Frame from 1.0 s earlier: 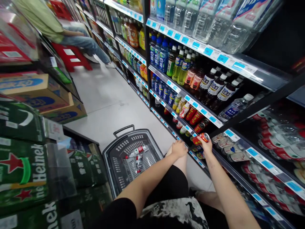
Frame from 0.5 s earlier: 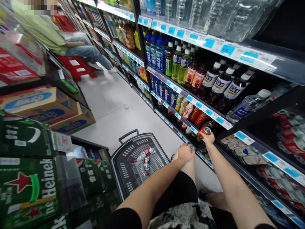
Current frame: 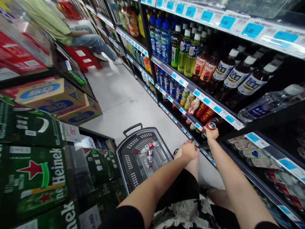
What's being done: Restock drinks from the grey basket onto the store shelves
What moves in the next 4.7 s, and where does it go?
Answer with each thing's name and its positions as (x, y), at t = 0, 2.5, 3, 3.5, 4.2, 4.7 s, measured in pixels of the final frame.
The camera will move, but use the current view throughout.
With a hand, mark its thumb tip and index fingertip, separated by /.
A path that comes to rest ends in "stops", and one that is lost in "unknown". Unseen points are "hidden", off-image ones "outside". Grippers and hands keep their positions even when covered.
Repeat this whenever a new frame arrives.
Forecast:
right hand: (204, 127)/(212, 128) (210, 124)/(221, 122) (211, 121)/(218, 121) (217, 121)/(215, 123) (216, 119)/(217, 120) (208, 125)/(210, 119)

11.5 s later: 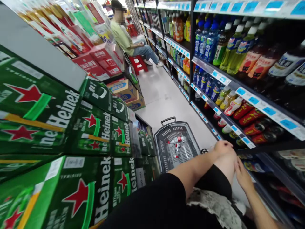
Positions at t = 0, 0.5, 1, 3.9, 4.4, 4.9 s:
grey shopping basket: (177, 146) (179, 149) (179, 148) hidden hidden (179, 136)
small red-label water bottle: (175, 141) (175, 141) (175, 141) hidden hidden (170, 149)
left hand: (227, 146)/(229, 146) (168, 168)/(169, 166) (168, 176)/(169, 171) unknown

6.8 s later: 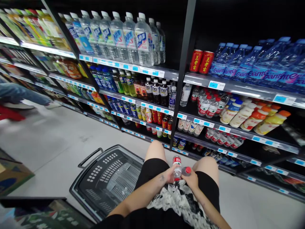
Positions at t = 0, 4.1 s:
small red-label water bottle: (186, 172) (223, 109)
right hand: (182, 174)/(185, 169) (226, 101)/(229, 96)

